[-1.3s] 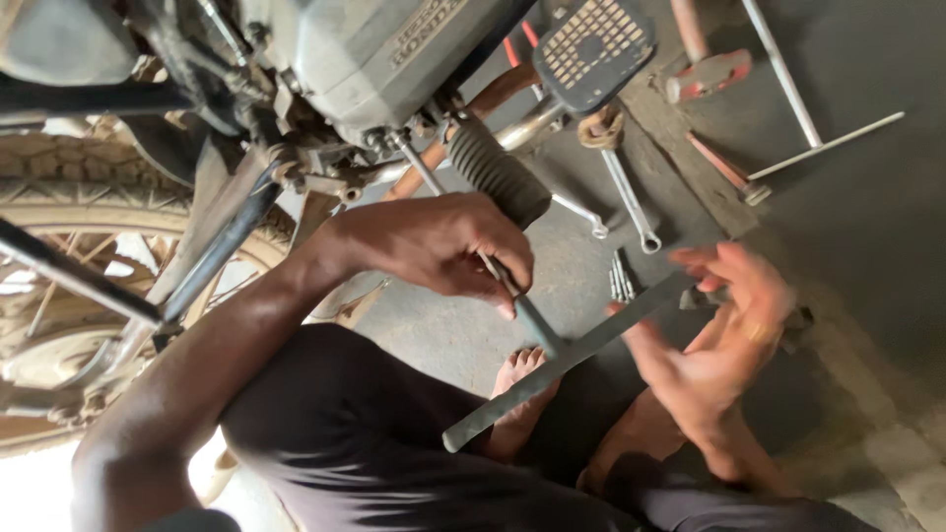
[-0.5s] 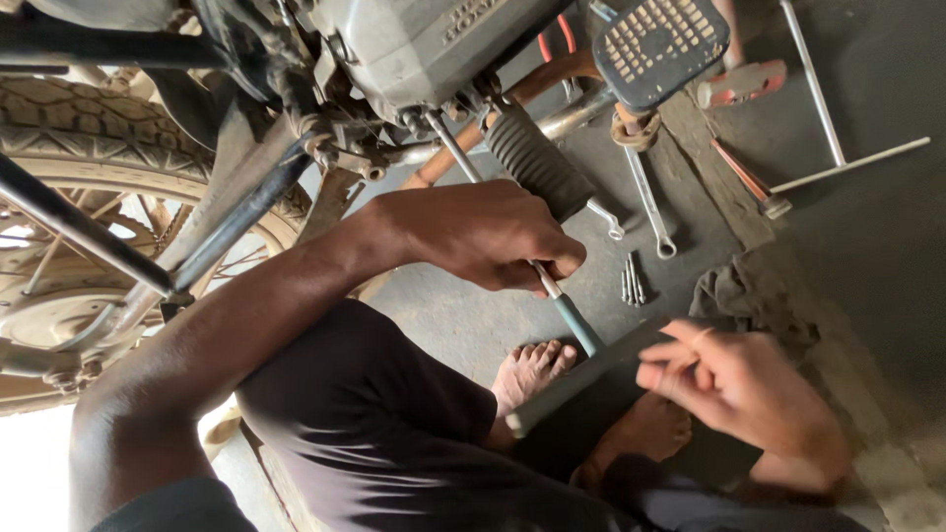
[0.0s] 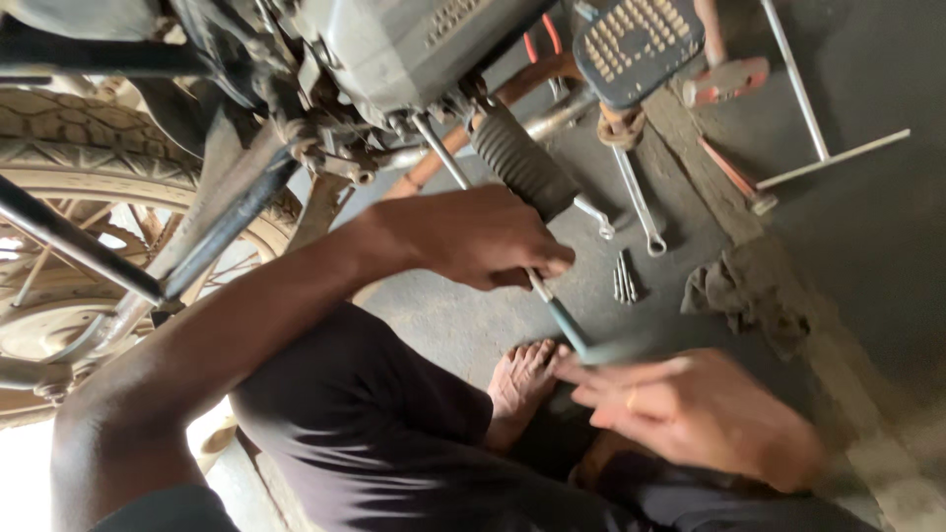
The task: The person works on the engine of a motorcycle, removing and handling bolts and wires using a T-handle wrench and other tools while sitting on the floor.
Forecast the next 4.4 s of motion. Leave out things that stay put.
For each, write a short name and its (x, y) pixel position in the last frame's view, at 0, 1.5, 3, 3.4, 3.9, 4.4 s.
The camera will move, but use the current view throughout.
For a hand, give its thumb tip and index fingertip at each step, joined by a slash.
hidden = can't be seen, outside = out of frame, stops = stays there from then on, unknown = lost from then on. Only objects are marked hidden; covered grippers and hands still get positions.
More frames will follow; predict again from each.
T-handle wrench with teal grip: (523, 266) (515, 269) (503, 278) (547, 258) (598, 253) (568, 263)
left hand: (534, 288)/(528, 272) (522, 291)/(524, 276) (507, 292)/(507, 287) (510, 247)/(524, 232) (409, 138)/(353, 122) (409, 128)/(361, 117)
right hand: (613, 411)/(602, 369) (722, 366)/(725, 324) (601, 378)/(612, 279) (591, 320)/(586, 281) (689, 310)/(667, 297) (661, 310)/(638, 305)

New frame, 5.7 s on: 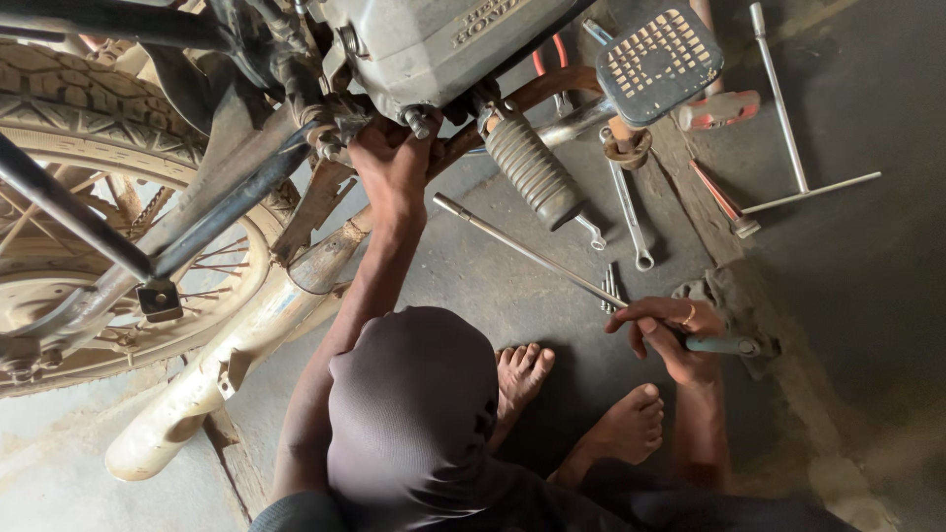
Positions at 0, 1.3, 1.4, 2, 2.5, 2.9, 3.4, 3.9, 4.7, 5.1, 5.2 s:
T-handle wrench with teal grip: (562, 273) (686, 295) (705, 281) (713, 270) (713, 267) (709, 268) (696, 275) (603, 290) (440, 235) stops
short steel bolt: hidden (522, 231) (547, 268) (590, 297) (595, 299) (594, 298) (594, 299) (600, 285) stops
left hand: (432, 119)/(426, 118) (511, 256)/(512, 243) (536, 284)/(538, 275) (589, 307)/(584, 300) (595, 311)/(588, 301) (593, 312)/(587, 299) (585, 312)/(583, 295) (528, 309)/(541, 305) (393, 183)/(428, 197) (409, 205)/(444, 215) (432, 252)/(464, 248)
right hand: (643, 316)/(626, 313) (747, 336)/(731, 332) (776, 338)/(761, 332) (789, 334)/(778, 329) (791, 332)/(778, 328) (786, 331)/(776, 326) (772, 334)/(761, 328) (697, 390)/(662, 343) (487, 358)/(483, 281) (491, 334)/(469, 270) (483, 337)/(471, 264)

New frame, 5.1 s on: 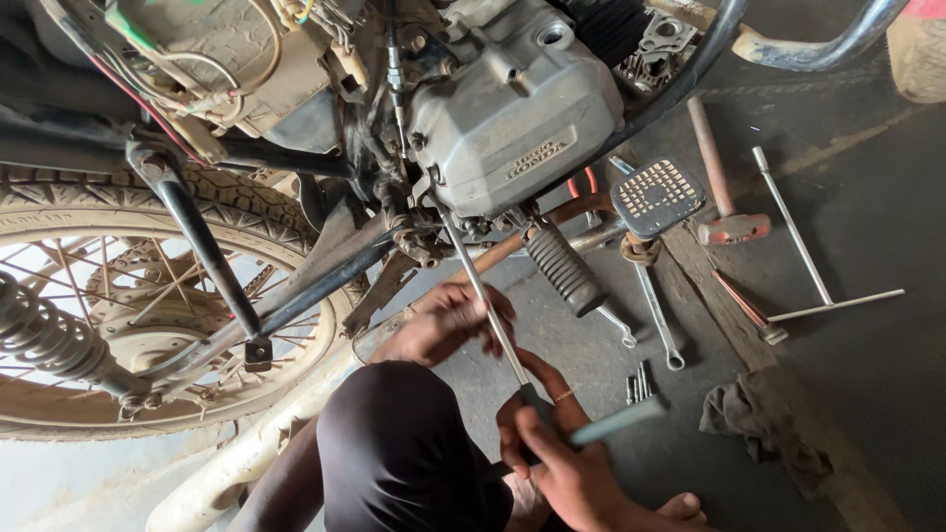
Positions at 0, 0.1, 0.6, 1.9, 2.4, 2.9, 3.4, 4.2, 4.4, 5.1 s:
T-handle wrench with teal grip: (495, 325) (496, 327) (490, 334) (519, 337) (513, 330) (520, 330) (523, 327) (520, 327) (528, 325) (515, 327)
left hand: (477, 298)/(501, 309) (489, 336)/(513, 336) (506, 370)/(523, 365) (504, 335)/(521, 318) (501, 332)/(519, 310) (502, 328)/(516, 306) (498, 316)/(516, 287) (512, 317)/(519, 287) (499, 307)/(513, 277) (508, 313)/(520, 280)
right hand: (529, 407)/(515, 356) (522, 408)/(518, 350) (560, 413)/(581, 356) (624, 500)/(632, 479) (626, 522)/(603, 488) (670, 484)/(642, 451) outside/(619, 514) (621, 482)/(603, 446) (668, 460)/(679, 412) (553, 515)/(536, 441)

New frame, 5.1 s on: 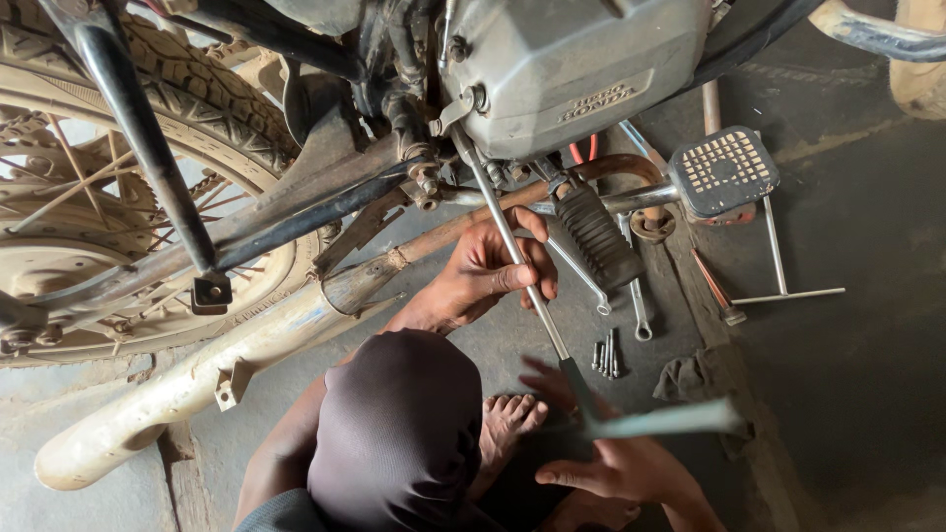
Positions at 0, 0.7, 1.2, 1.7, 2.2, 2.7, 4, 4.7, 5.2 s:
T-handle wrench with teal grip: (532, 290) (580, 306) (728, 320) (711, 317) (599, 298) (553, 296) (522, 301) (542, 292) (586, 304)
left hand: (530, 273)/(544, 235) (464, 153)/(466, 182) (456, 137)/(426, 131) (457, 142)/(450, 137) (460, 151)/(455, 143) (460, 150)/(467, 157) (504, 172)/(518, 168) (522, 181)/(543, 164) (507, 172)/(531, 188)
right hand: (540, 485)/(530, 410) (652, 439)/(663, 427) (806, 470)/(855, 467) (833, 474)/(797, 460) (707, 446)/(685, 422) (596, 440)/(594, 417) (584, 492)/(597, 461) (632, 456)/(606, 363) (673, 468)/(643, 434)

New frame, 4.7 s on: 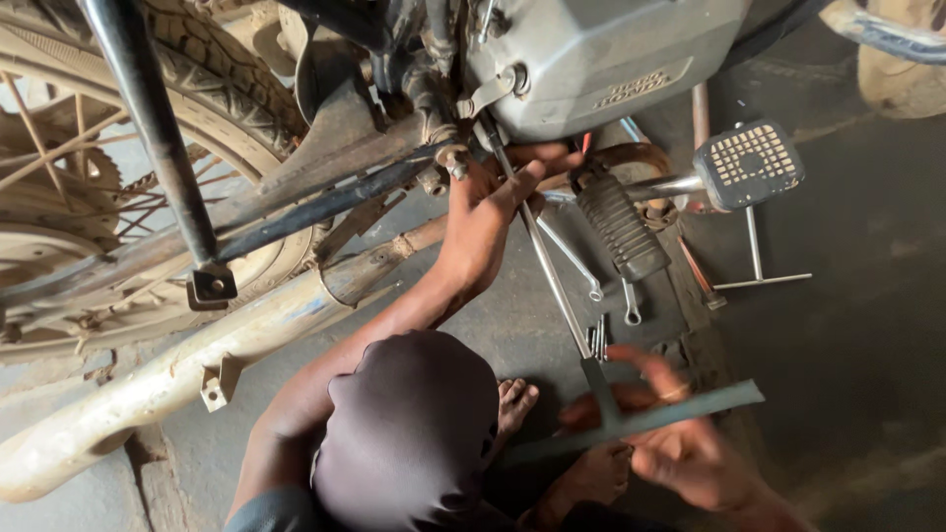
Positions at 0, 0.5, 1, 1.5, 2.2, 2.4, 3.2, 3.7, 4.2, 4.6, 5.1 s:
T-handle wrench with teal grip: (554, 284) (597, 297) (661, 340) (725, 398) (609, 418) (594, 414) (538, 398) (552, 418) (541, 411) (541, 411) (559, 384)
short steel bolt: hidden hidden hidden (506, 224) hidden hidden hidden hidden (560, 323) (533, 305) (524, 300)
dark steel bolt: hidden hidden hidden hidden hidden hidden (622, 68) (552, 290) (563, 354) (548, 328) (539, 324)
left hand: (537, 165)/(557, 148) (519, 155)/(541, 173) (523, 157)/(524, 165) (514, 243)/(502, 242) (516, 65)/(553, 22) (503, 57)/(522, 30) (556, 80)/(610, 49) (530, 296)/(537, 285) (546, 346)/(558, 343) (528, 329)/(535, 321) (517, 324)/(524, 317)
right hand: (642, 451)/(613, 356) (674, 461)/(646, 427) (787, 529)/(754, 486) (835, 496)/(831, 453) (645, 396)/(642, 381) (625, 378)/(625, 378) (553, 355)/(555, 327) (567, 371)/(564, 342) (574, 363)/(564, 353) (566, 368)/(567, 350) (552, 334)/(552, 320)

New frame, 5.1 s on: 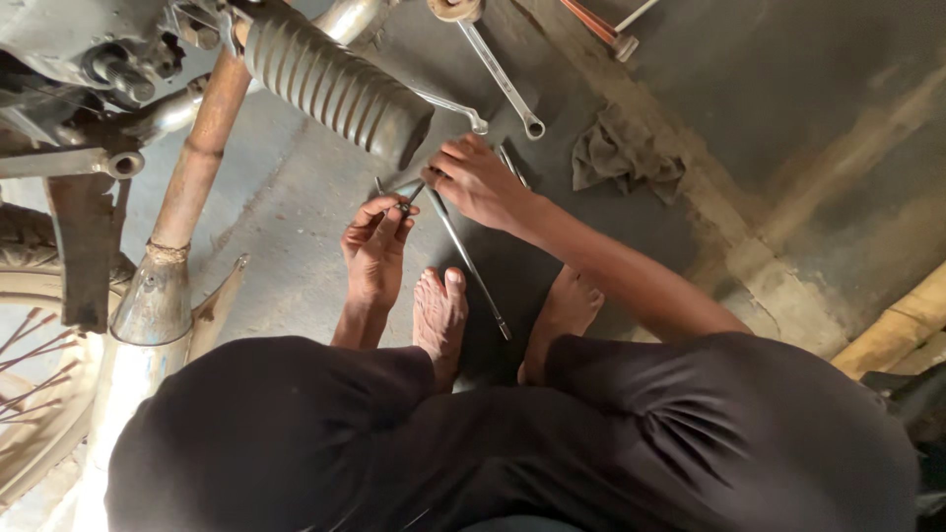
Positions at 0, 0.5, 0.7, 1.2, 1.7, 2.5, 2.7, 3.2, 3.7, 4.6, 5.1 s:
short steel bolt: (378, 186) hidden hidden hidden (478, 182) (491, 197) (490, 200) (494, 192) stops
dark steel bolt: (412, 195) (496, 179) (500, 186) (508, 201) (528, 175) stops
left hand: (393, 214)/(393, 202) (471, 212)/(476, 200) (493, 211)/(496, 202) (503, 218)/(491, 197) (489, 204)/(489, 187) (496, 209)/(492, 197) stops
right hand: (441, 188)/(430, 175) (491, 184)/(488, 185) (504, 193)/(499, 196) (510, 194)/(505, 188) (533, 173)/(544, 163) (531, 203)/(535, 173) (540, 199)/(542, 169) (551, 180)/(555, 155) (552, 175)/(556, 155) (556, 167)/(559, 151) (558, 168)/(561, 153)

